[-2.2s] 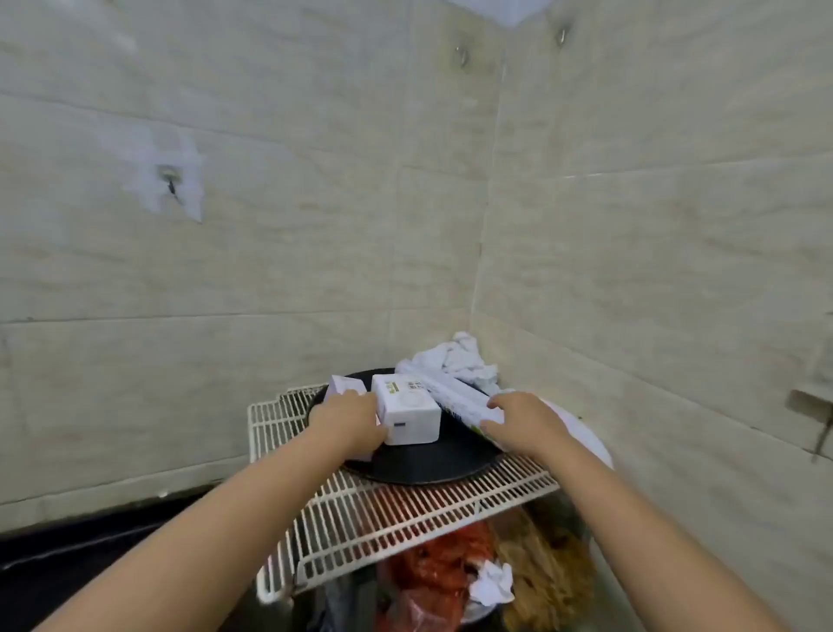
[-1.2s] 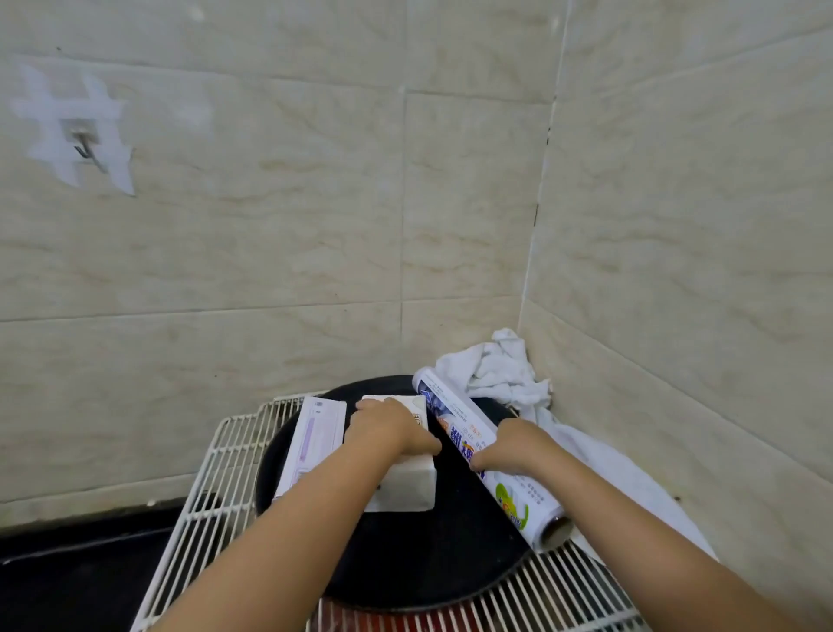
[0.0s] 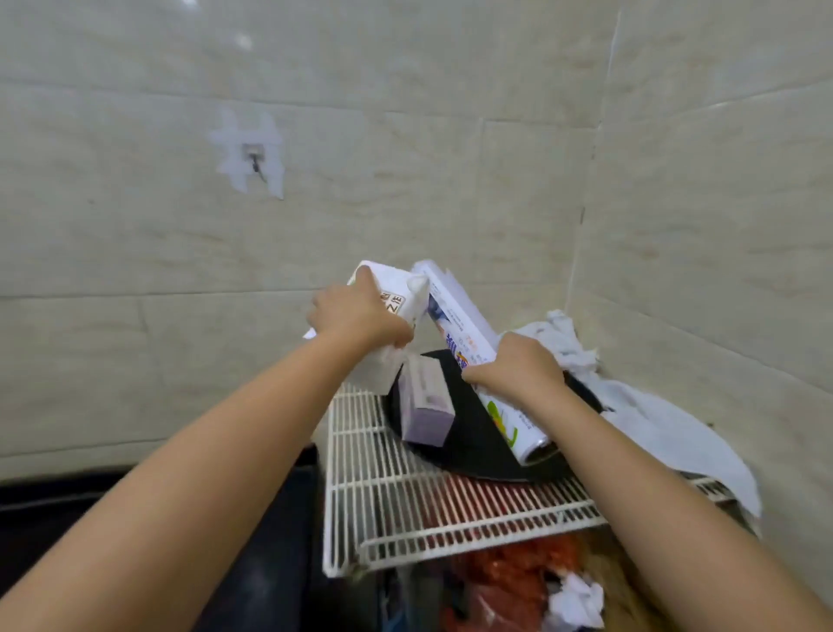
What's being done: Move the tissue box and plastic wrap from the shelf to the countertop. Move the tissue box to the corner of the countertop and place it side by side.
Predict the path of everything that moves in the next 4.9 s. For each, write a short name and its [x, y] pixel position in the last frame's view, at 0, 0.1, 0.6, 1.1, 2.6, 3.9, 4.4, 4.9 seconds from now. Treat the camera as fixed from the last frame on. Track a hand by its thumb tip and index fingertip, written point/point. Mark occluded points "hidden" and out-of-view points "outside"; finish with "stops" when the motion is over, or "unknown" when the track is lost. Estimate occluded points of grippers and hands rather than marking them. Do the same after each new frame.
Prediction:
full white tissue pack: [380, 319] [276, 363] outside outside outside stops
thick plastic wrap roll: [482, 361] [390, 371] outside outside hidden outside stops
printed paper wrapper with white back: [483, 364] [392, 373] outside outside hidden outside stops
purple and white carton: [426, 399] [426, 399] [426, 399] [426, 399] [426, 399] [423, 400] [330, 452] outside
left hand: [402, 333]/[363, 276] [309, 376]/[270, 317] outside outside [196, 541]/[222, 490] [347, 410]/[319, 384] [250, 548]/[198, 517] outside
right hand: [460, 372]/[489, 365] [368, 392]/[398, 379] outside outside [252, 556]/[314, 534] [400, 401]/[420, 377] [321, 459]/[315, 421] outside

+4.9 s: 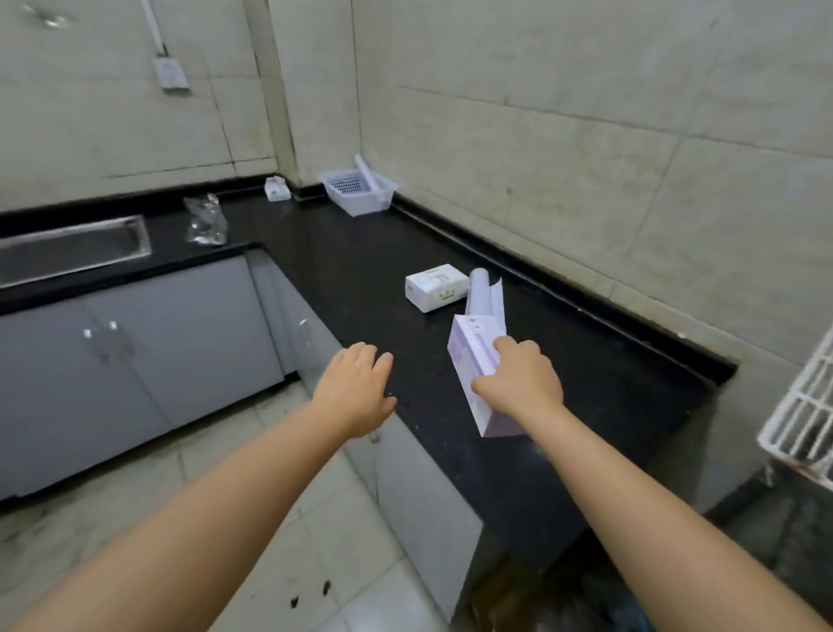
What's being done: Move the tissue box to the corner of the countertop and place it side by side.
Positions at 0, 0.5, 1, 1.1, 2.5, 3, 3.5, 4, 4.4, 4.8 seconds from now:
full white tissue pack: [436, 287] [436, 287] [436, 287] [436, 287] [437, 281] [384, 251] [235, 225] [173, 205] [198, 182] [214, 179]
thick plastic wrap roll: [479, 298] [479, 298] [479, 298] [479, 298] [484, 333] [501, 336] stops
printed paper wrapper with white back: [491, 301] [491, 301] [491, 301] [491, 301] [502, 344] [516, 343] stops
purple and white carton: [485, 374] [445, 369] [514, 320] [532, 331] [552, 372] stops
left hand: [398, 390]/[387, 354] [353, 367]/[350, 336] [414, 305]/[413, 288] [426, 306]/[427, 291] [440, 301]/[440, 274] [384, 270]/[380, 241] [239, 243]/[230, 218] [181, 221]/[168, 200] [207, 196]/[191, 179] [219, 193]/[204, 176]
right hand: [478, 374]/[493, 351] [434, 377]/[453, 355] [500, 325]/[524, 309] [516, 334]/[543, 320] [464, 294]/[475, 286] [424, 266]/[438, 254] [276, 235]/[288, 228] [226, 215]/[239, 213] [250, 193]/[260, 193] [271, 190]/[281, 191]

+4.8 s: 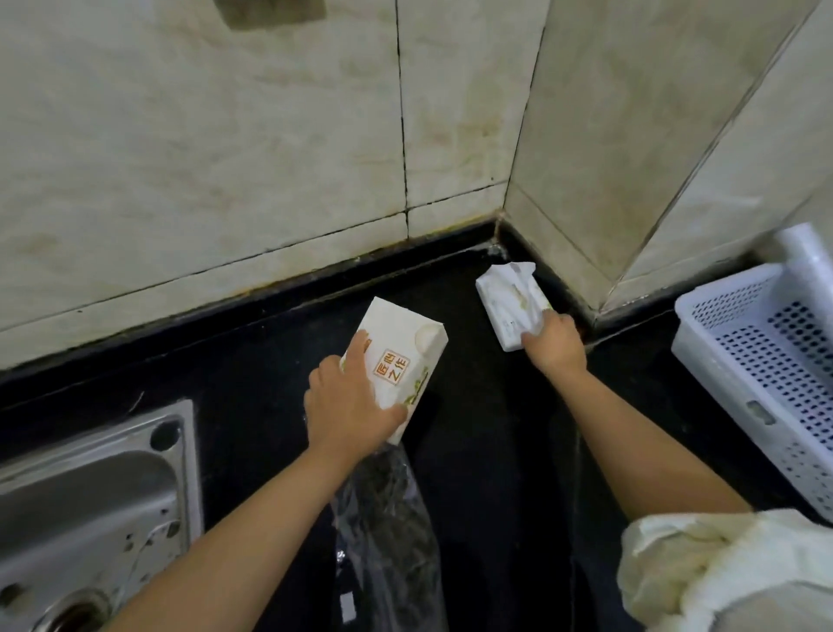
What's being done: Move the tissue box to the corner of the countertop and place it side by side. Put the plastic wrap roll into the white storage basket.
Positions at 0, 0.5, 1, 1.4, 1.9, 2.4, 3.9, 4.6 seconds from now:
full white tissue pack: [393, 366] [403, 338] [521, 304] [535, 305] stops
opened crumpled tissue pack: [515, 304] [459, 338] [432, 320] [432, 320] [454, 334] [480, 319] hidden hidden
left hand: [403, 403]/[356, 328] [416, 369]/[366, 304] [544, 291]/[476, 279] [550, 293]/[505, 281] [484, 320]/[440, 297] [502, 341]/[483, 313] unknown
right hand: [527, 333]/[545, 325] [462, 352]/[463, 357] [590, 366]/[585, 357] [605, 383]/[596, 376] [579, 359]/[579, 338] [589, 378]/[596, 349] unknown

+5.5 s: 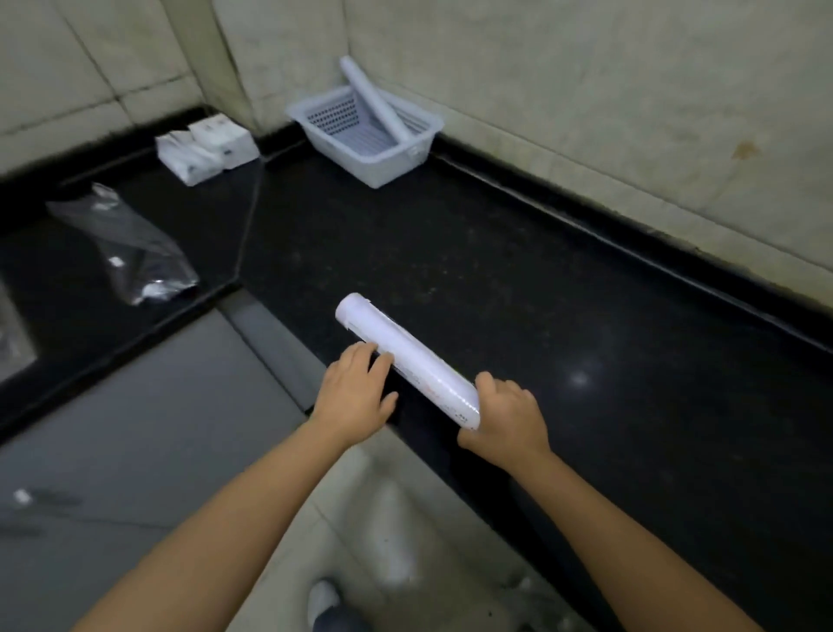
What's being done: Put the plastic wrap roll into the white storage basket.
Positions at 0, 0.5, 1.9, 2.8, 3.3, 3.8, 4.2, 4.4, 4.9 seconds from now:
thick plastic wrap roll: [424, 371] [267, 328] [332, 260] [341, 256] [378, 122] [417, 98] [435, 102] [417, 89] [388, 121]
printed paper wrapper with white back: [427, 373] [281, 334] [353, 290] [366, 291] [382, 298] stops
thin plastic wrap roll: [376, 99] [376, 99] [376, 99] [376, 99] [376, 99] [376, 99] [379, 115] [361, 116] [364, 123]
left hand: [397, 390]/[389, 348] [222, 329]/[235, 301] [310, 246]/[321, 241] [291, 235]/[301, 227] [306, 134]/[309, 110] [355, 121]/[364, 118] [375, 117]/[388, 108] [334, 136]/[353, 120] [355, 126]/[370, 114]
right hand: [465, 429]/[476, 398] [317, 373]/[328, 343] [354, 290]/[357, 280] [351, 275]/[370, 249] [384, 147]/[406, 124] [420, 114]/[435, 106] [435, 112]/[444, 106] [410, 91]/[423, 90] [390, 127]/[400, 119]

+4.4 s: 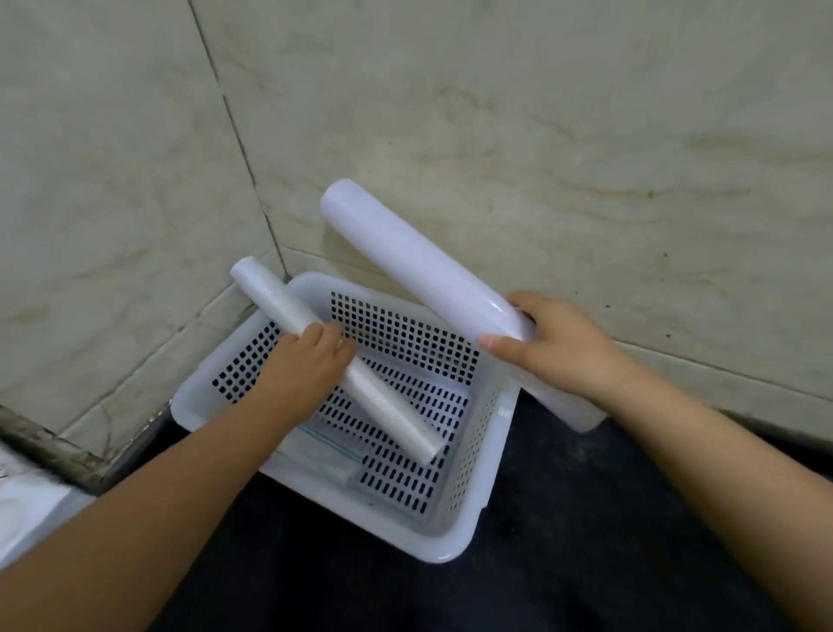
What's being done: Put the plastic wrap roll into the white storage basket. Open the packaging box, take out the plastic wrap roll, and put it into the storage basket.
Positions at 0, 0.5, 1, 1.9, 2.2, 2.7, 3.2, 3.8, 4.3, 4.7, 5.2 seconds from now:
thick plastic wrap roll: [462, 302] [371, 325] [386, 325] [360, 312] stops
thin plastic wrap roll: [337, 360] [343, 364] [363, 353] [338, 343] stops
left hand: [289, 416]/[318, 366] [325, 372]/[345, 336] [348, 367]/[359, 309] [523, 461]/[516, 422] outside unknown
right hand: [472, 331]/[484, 310] [395, 355]/[402, 327] [491, 385]/[507, 347] [772, 508]/[784, 442] unknown

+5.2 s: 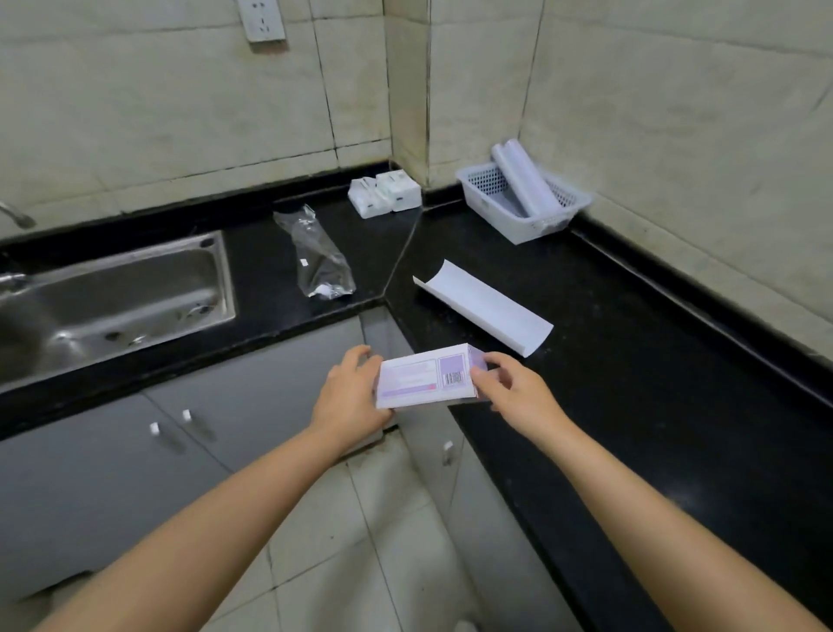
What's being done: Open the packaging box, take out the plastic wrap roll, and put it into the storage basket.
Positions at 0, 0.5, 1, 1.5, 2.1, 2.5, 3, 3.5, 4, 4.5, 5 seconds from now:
purple and white carton: [429, 375] [418, 274] [442, 246] [449, 255] [453, 219] [431, 221] [423, 251] [416, 240] [418, 242] [415, 252] [416, 268]
left hand: [391, 403]/[385, 366] [387, 288]/[387, 268] [422, 259]/[424, 242] [427, 266]/[439, 252] [439, 213]/[433, 212] [428, 229]/[427, 210] [411, 264]/[430, 244] [403, 260]/[419, 237] [408, 260]/[423, 235] [410, 266]/[428, 243] [390, 292]/[413, 269]
right hand: [469, 368]/[471, 355] [445, 264]/[451, 267] [460, 247]/[473, 252] [461, 254]/[477, 259] [455, 247]/[471, 234] [451, 259]/[452, 250] [432, 249]/[445, 249] [458, 247]/[468, 233] [443, 267]/[434, 259] [444, 254]/[450, 239] [452, 277]/[452, 273]

